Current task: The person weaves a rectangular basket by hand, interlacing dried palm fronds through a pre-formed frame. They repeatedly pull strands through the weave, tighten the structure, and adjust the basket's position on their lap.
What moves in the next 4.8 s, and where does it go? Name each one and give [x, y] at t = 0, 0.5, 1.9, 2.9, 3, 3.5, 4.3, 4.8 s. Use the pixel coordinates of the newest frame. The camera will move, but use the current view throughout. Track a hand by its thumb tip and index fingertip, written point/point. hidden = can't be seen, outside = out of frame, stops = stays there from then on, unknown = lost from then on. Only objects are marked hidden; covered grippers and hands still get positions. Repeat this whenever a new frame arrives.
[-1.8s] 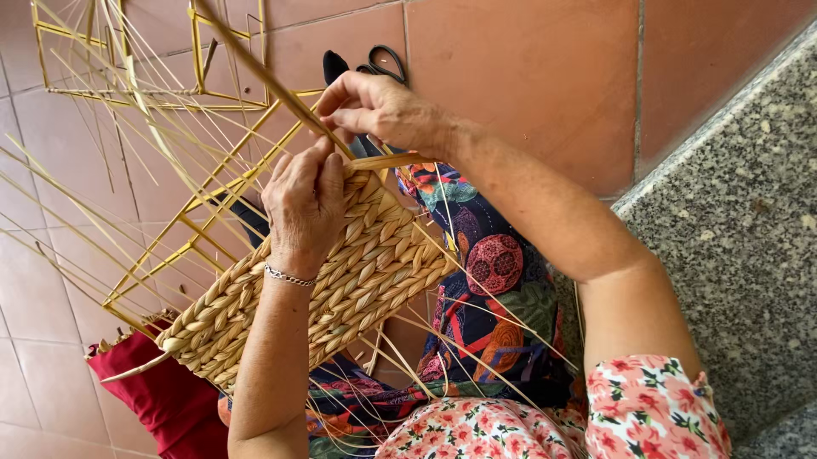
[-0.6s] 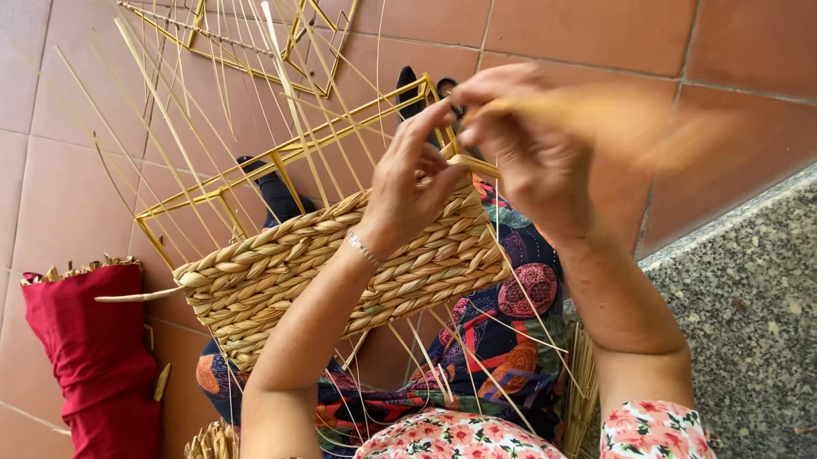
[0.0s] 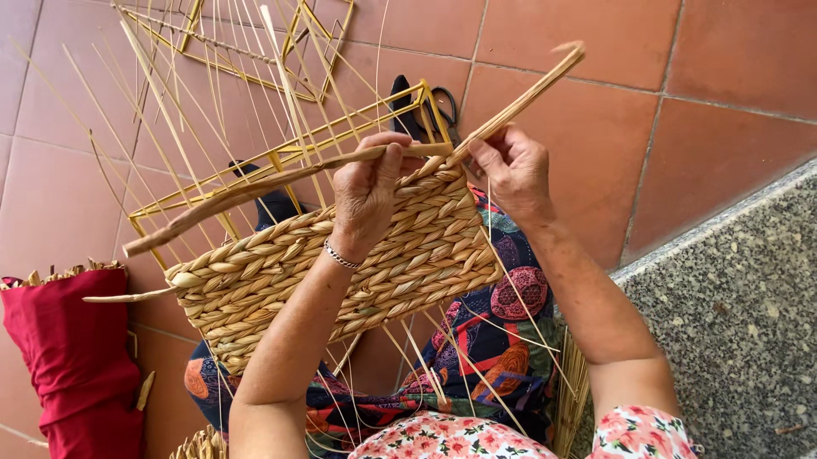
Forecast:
woven rectangular basket on yellow wire frame: [325, 249] [325, 252] [327, 256] [318, 261] [319, 260] [322, 256] [326, 250] [347, 242]
left hand: [398, 152]/[408, 143] [449, 229]/[462, 209] [383, 254]/[388, 242] [370, 185]/[367, 174] [373, 198]/[373, 191] [380, 201]/[379, 188] [336, 210]/[328, 207] [165, 338]/[154, 333]
right hand: [477, 142]/[474, 144] [458, 136]/[463, 123] [444, 160]/[437, 144] [454, 146]/[447, 139] [474, 116]/[467, 112] [477, 124]/[452, 124] [431, 161]/[434, 144] [444, 143]/[447, 143]

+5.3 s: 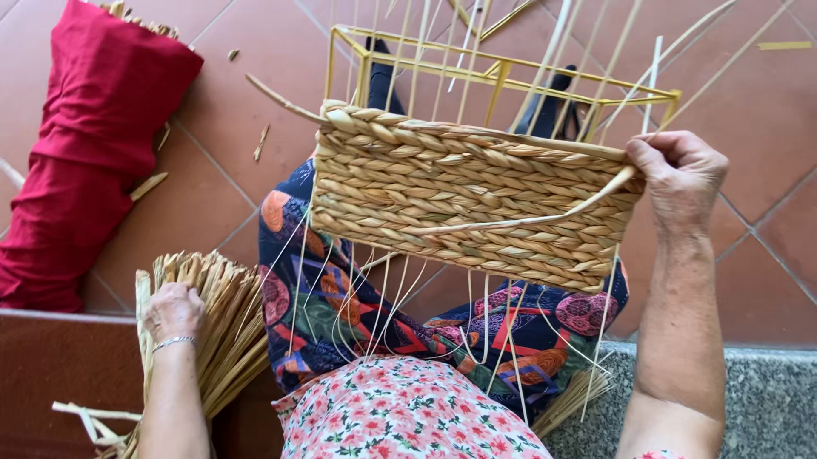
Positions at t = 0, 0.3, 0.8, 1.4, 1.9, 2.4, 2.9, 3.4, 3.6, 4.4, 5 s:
long dried frond strand: hidden [244, 160] [428, 128] [431, 129] [418, 150] [371, 215] [491, 232] [438, 199] [429, 44] [478, 92] [391, 134]
left hand: [195, 284]/[190, 281] [246, 177]/[249, 161] [608, 154]/[612, 140] [625, 169]/[647, 142] [577, 136]/[583, 94] [570, 125]/[584, 144] [527, 152]/[525, 140] [512, 189]/[514, 180] [528, 116]/[538, 104] [560, 145]/[576, 154] [477, 159]/[477, 145]
right hand: [637, 145]/[640, 143] [645, 144]/[648, 137] [644, 166]/[657, 163] [636, 138]/[651, 125] [618, 151]/[620, 136] [617, 139]/[616, 134] [604, 134]/[605, 139] [604, 137]/[598, 120] [597, 151]/[598, 131] [601, 131]/[595, 125] [590, 122]/[605, 111]

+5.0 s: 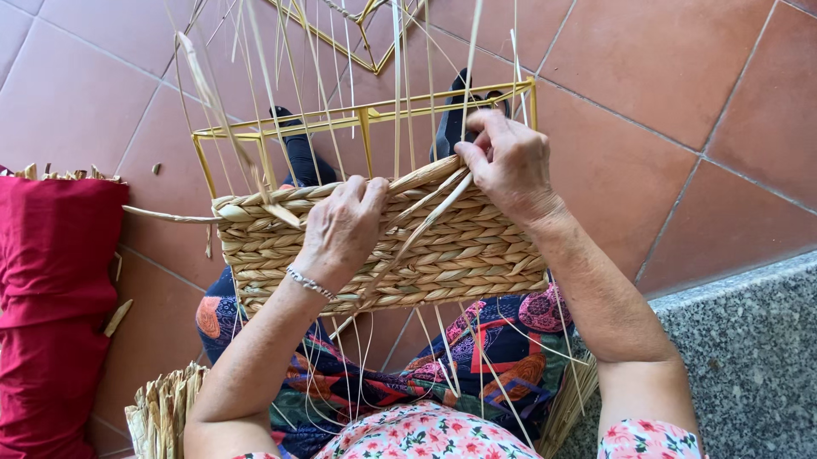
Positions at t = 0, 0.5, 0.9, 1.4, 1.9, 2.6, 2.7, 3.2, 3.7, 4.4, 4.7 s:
woven rectangular basket on yellow wire frame: [377, 219] [377, 218] [379, 220] [383, 218] [382, 217] [387, 216] [388, 218] [389, 216] [387, 219] [385, 214] [394, 216]
long dried frond strand: [287, 214] [258, 202] [261, 204] [299, 211] [295, 215] [343, 129] [355, 134] [347, 120] [289, 181] [286, 227] hidden
left hand: [382, 204]/[379, 191] [399, 181]/[400, 170] [429, 149]/[425, 144] [423, 199]/[423, 167] [401, 240]/[382, 193] [365, 216]/[361, 184] [405, 185]/[413, 171] [410, 181]/[424, 173] [367, 202]/[357, 199] [356, 186]/[359, 174] [426, 144]/[416, 143]
right hand: [461, 143]/[469, 130] [459, 172]/[448, 155] [461, 161]/[453, 153] [450, 164]/[447, 161] [440, 152]/[442, 131] [447, 168]/[439, 156] [454, 169]/[444, 155] [439, 155]/[441, 150] [424, 156]/[433, 163] [431, 191]/[410, 171] [427, 172]/[420, 156]

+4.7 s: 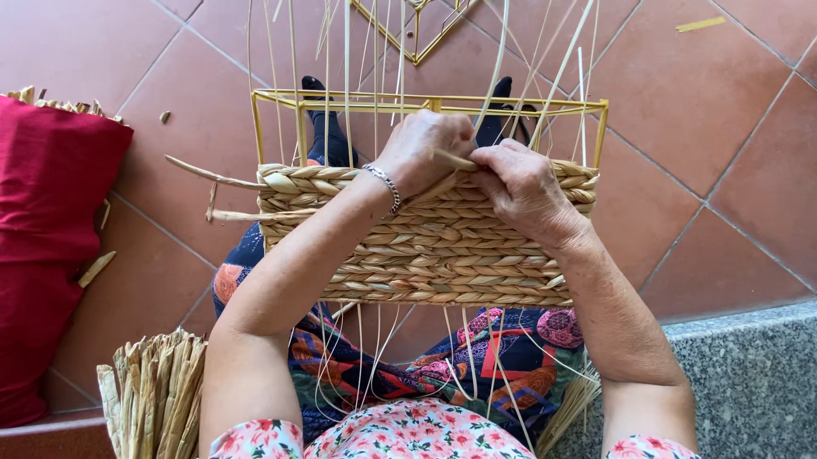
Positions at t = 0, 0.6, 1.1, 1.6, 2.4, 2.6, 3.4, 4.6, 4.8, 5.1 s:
woven rectangular basket on yellow wire frame: [428, 210] [430, 214] [429, 211] [435, 211] [439, 211] [437, 210] [430, 207] [437, 204] [437, 208] [443, 200]
left hand: [471, 145]/[459, 142] [403, 176]/[399, 154] [406, 232]/[393, 180] [417, 171]/[430, 150] [419, 143]/[414, 137] [385, 165]/[383, 164] [232, 197]/[240, 191] [409, 170]/[410, 171] [345, 208]/[340, 179] [157, 339]/[124, 337]
right hand: [473, 174]/[471, 157] [461, 180]/[452, 168] [451, 155]/[460, 123] [450, 158]/[452, 142] [453, 161]/[452, 148] [448, 156]/[453, 139] [424, 189]/[408, 166] [426, 151]/[422, 142] [418, 164]/[410, 159] [415, 160]/[417, 154]

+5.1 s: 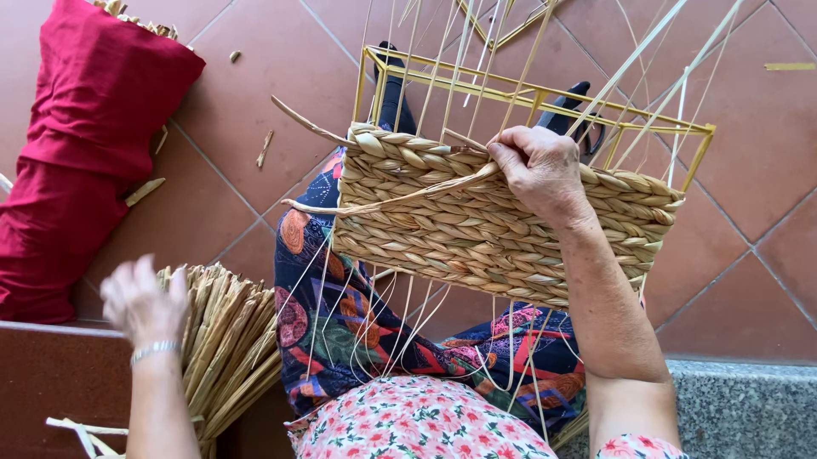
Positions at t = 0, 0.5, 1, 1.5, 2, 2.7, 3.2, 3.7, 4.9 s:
woven rectangular basket on yellow wire frame: [511, 194] [512, 200] [513, 197] [516, 200] [513, 198] [473, 176] [481, 169] [488, 163] [522, 181]
tied bundle of dried fronds: [204, 363] [204, 363] [187, 363] [215, 363] [141, 352] [132, 357] [123, 416] [135, 438] [177, 340]
left hand: [184, 272]/[154, 263] [152, 294]/[160, 294] [228, 302]/[213, 298] [192, 229]/[184, 213] [331, 185]/[342, 167] [222, 335]/[186, 278] [134, 409]/[113, 396] [155, 363]/[152, 360] [494, 123]/[485, 113]
right hand: [493, 148]/[494, 142] [495, 151]/[497, 143] [497, 149]/[498, 142] [497, 151]/[498, 141] [502, 149]/[504, 140] [500, 130]/[501, 127] unknown

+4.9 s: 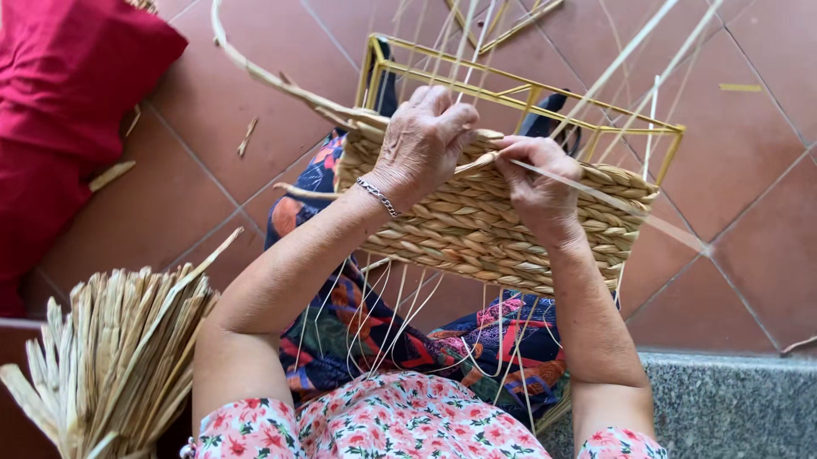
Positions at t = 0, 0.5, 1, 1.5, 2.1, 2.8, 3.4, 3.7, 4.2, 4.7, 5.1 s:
woven rectangular basket on yellow wire frame: [498, 194] [497, 193] [500, 201] [497, 204] [503, 203] [503, 202] [499, 191] [473, 175] [508, 197] stops
long dried frond strand: [332, 108] [347, 137] [312, 134] [391, 57] [351, 135] [349, 147] [358, 132] [370, 121] [367, 136] [362, 138] [366, 148]
thin dried frond strand: [179, 293] [179, 293] [179, 293] [179, 293] [179, 293] [179, 293] [198, 269] [261, 292] [196, 192] [270, 69] hidden
left hand: [472, 136]/[464, 125] [476, 154]/[464, 146] [391, 134]/[398, 125] [473, 119]/[460, 113] [405, 146]/[404, 126] [141, 256]/[113, 253] [192, 256]/[179, 245] [254, 245]/[240, 237] [202, 208]/[203, 209] [270, 70]/[269, 77] [265, 36]/[258, 31]
right hand: [496, 156]/[503, 149] [488, 140]/[496, 134] [473, 162]/[468, 138] [487, 147]/[482, 141] [464, 147]/[467, 141] [467, 137]/[472, 134] [480, 127]/[480, 124] [481, 118]/[485, 117] [484, 130]/[486, 125] [474, 140]/[479, 133] [473, 145]/[477, 140]

